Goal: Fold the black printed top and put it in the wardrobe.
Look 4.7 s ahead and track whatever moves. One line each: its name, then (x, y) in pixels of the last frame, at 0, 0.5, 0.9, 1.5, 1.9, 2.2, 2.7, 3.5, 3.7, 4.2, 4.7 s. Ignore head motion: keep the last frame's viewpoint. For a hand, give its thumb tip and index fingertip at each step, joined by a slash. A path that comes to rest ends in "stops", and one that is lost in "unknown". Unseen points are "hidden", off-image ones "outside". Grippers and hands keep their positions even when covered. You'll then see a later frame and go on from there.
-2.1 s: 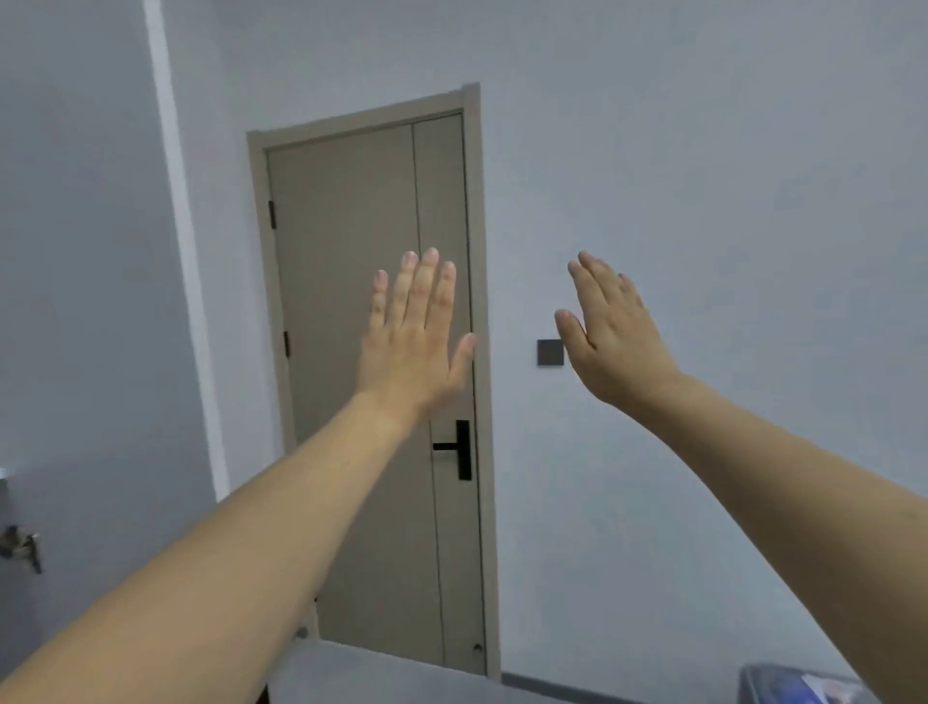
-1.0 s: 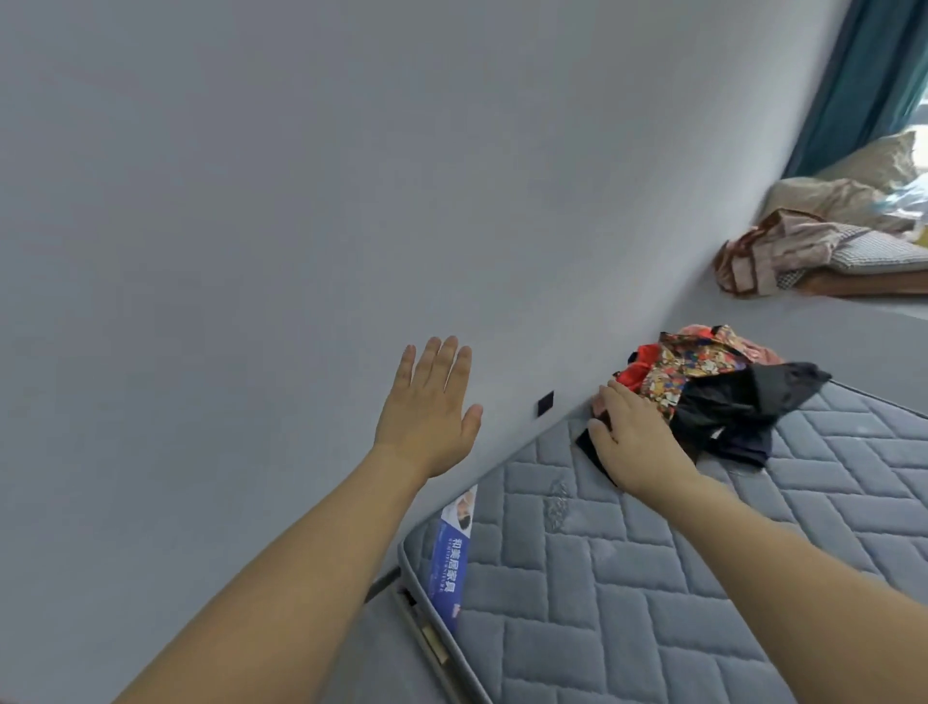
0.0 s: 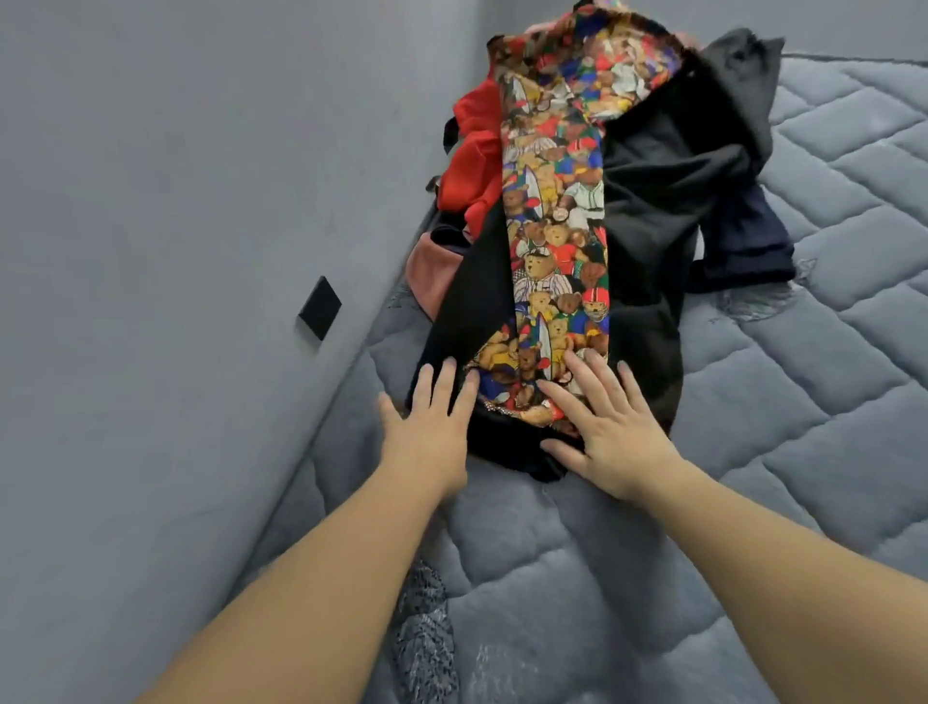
black top with bear print: (602, 232) (587, 235) (586, 284) outside outside outside outside outside outside outside outside
left hand: (450, 452)/(468, 360) (477, 436)/(480, 385) (482, 430)/(478, 420) outside outside (816, 702)/(721, 568) (749, 698)/(683, 610) (587, 659)/(493, 570) (602, 662)/(574, 632) (888, 609)/(802, 501) outside
right hand: (544, 439)/(539, 375) (555, 425)/(551, 393) (575, 417)/(588, 419) outside outside outside outside (861, 612)/outside outside outside outside

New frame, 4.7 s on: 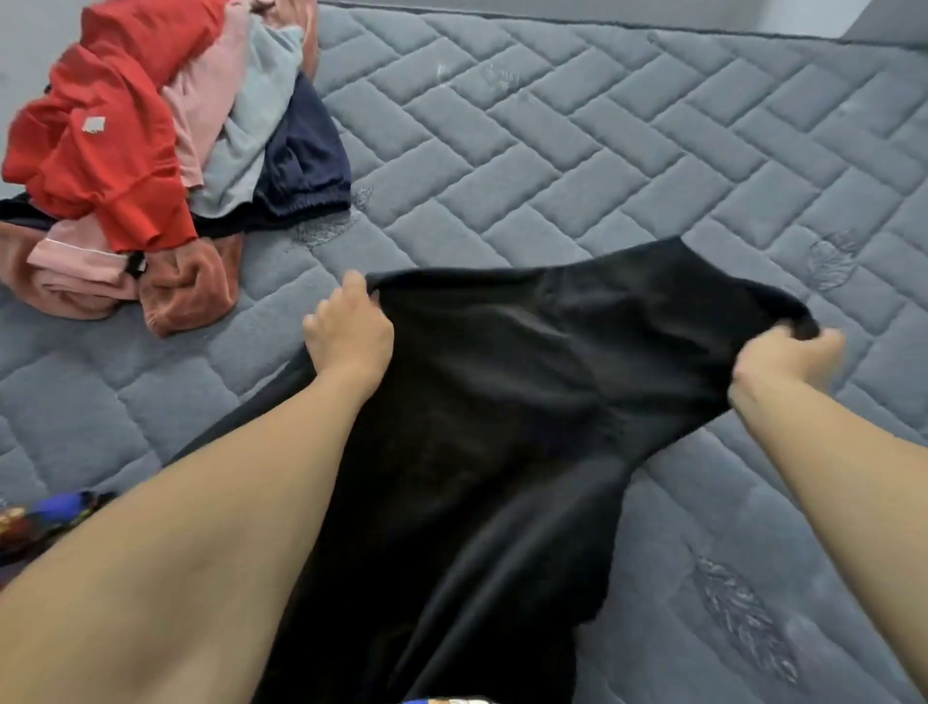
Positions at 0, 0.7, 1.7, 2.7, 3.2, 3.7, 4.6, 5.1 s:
black top with bear print: (457, 479) (521, 429) (493, 486) outside outside (506, 692) (457, 523) (490, 540)
left hand: (373, 286)/(364, 290) (522, 353)/(495, 305) (411, 604)/(363, 505) outside outside outside/(391, 690) (354, 335)/(338, 333) (414, 391)/(390, 359)
right hand: (770, 323)/(774, 327) (553, 371)/(579, 338) (571, 470)/(589, 432) outside outside outside/(542, 677) (523, 386)/(539, 351) (518, 383)/(529, 344)

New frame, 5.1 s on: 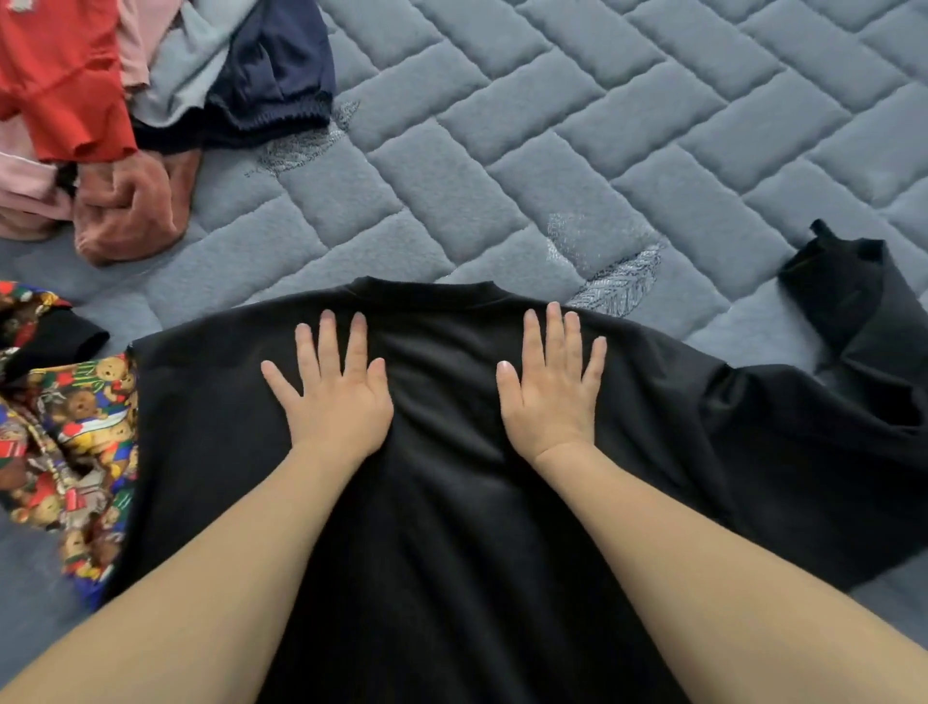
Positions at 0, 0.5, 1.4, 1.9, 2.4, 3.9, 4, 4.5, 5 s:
black top with bear print: (457, 544) (420, 473) (527, 497) (526, 472) (724, 512) (557, 488) stops
left hand: (375, 360)/(353, 317) (774, 421)/(789, 357) outside/(923, 438) outside/(920, 431) outside/(925, 430) outside/(926, 428) outside/(927, 429) outside (659, 485)/(616, 424)
right hand: (505, 361)/(528, 313) outside outside outside outside outside outside outside (850, 494)/(892, 434)

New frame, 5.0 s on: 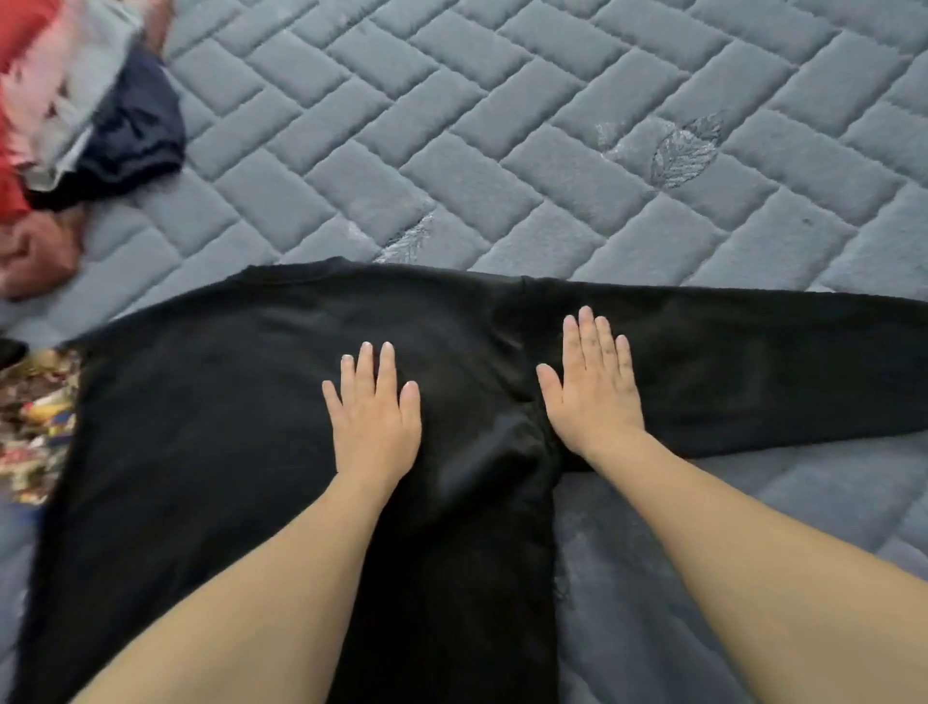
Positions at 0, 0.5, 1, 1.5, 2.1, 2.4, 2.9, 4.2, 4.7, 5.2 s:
black top with bear print: (334, 508) (334, 508) (301, 455) (249, 418) (278, 403) (309, 395) (276, 395) (366, 477) stops
left hand: (407, 384)/(381, 347) (38, 473)/outside outside outside outside outside outside (4, 491)/outside (73, 490)/(22, 433) (222, 335)/(197, 260)
right hand: (545, 364)/(578, 315) (135, 430)/(150, 373) (49, 394)/(71, 352) (64, 393)/(79, 352) (65, 393)/(82, 352) (66, 391)/(80, 351) (61, 392)/(78, 351) (73, 387)/(84, 344) (125, 355)/(138, 314) (339, 278)/(369, 253)

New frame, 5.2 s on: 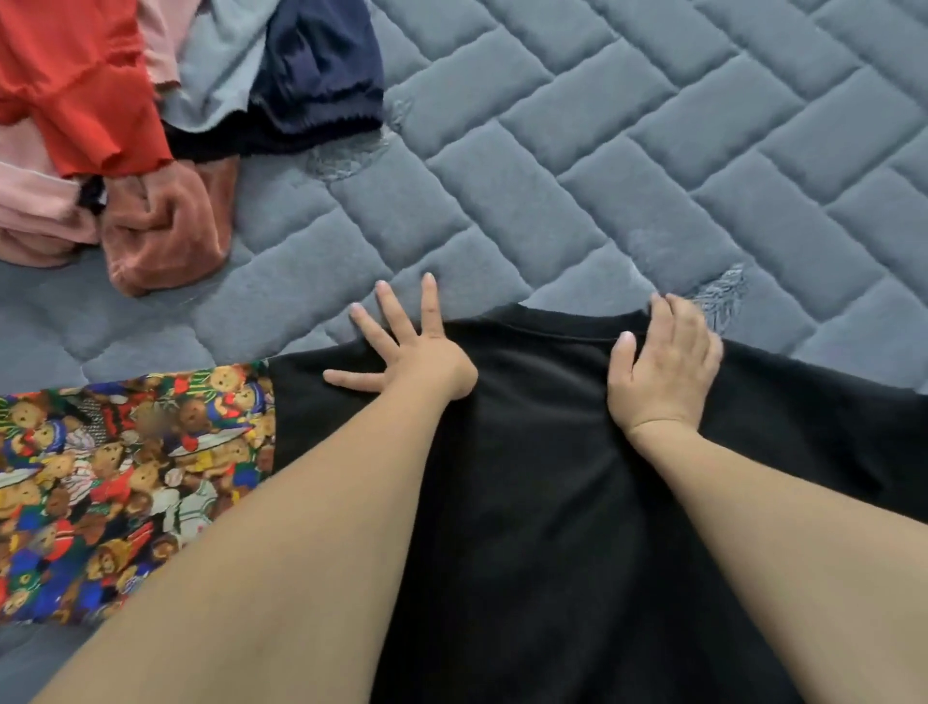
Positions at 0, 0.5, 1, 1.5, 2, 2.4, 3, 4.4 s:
black top with bear print: (558, 552) (537, 551) (567, 597) (575, 589) (564, 591) stops
left hand: (436, 376)/(420, 271) (437, 374)/(421, 255) (483, 385)/(492, 357) (577, 408)/(510, 355) (597, 397)/(523, 341) (605, 399)/(527, 342) (599, 400)/(515, 342) (261, 446)/(229, 394)
right hand: (628, 336)/(658, 303) (631, 352)/(642, 327) (692, 409)/(674, 393) (666, 409)/(700, 360) (667, 406)/(691, 358) (770, 395)/(818, 365) (725, 405)/(757, 354) (386, 469)/(402, 405)

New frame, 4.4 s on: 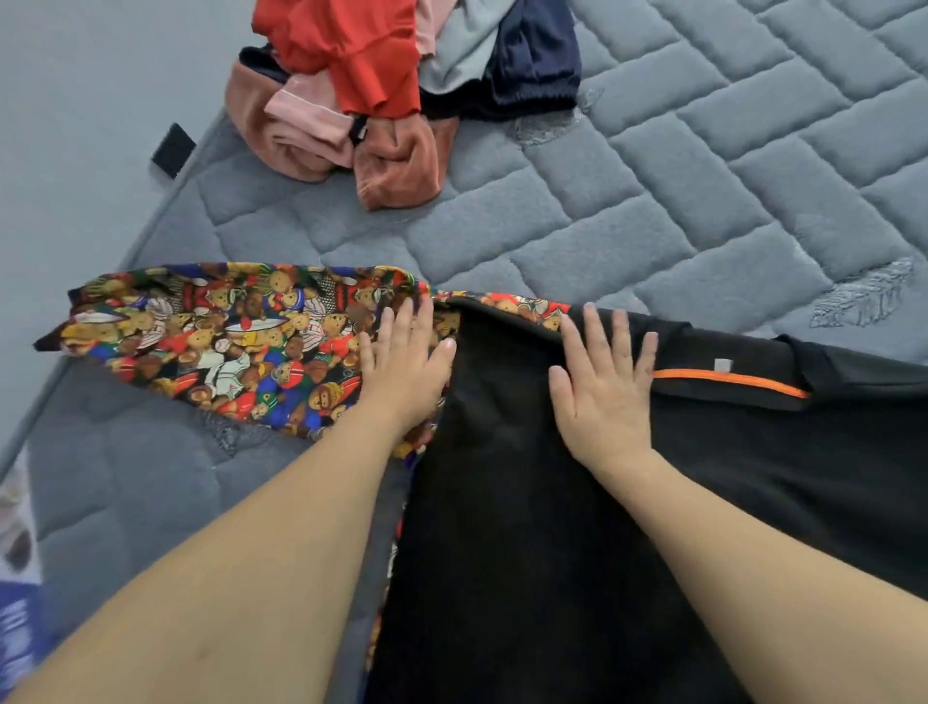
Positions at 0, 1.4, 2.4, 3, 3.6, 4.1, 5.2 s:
black top with bear print: (638, 537) (666, 569) (660, 558) (658, 570) (682, 557) stops
left hand: (446, 340)/(423, 297) (737, 498)/(813, 451) (572, 299)/(559, 295) (548, 299)/(522, 306) (624, 328)/(597, 280) (650, 338)/(612, 281) outside
right hand: (558, 368)/(571, 324) outside/(903, 441) (736, 395)/(762, 351) (746, 395)/(771, 349) (745, 396)/(771, 350) (744, 398)/(768, 349) outside

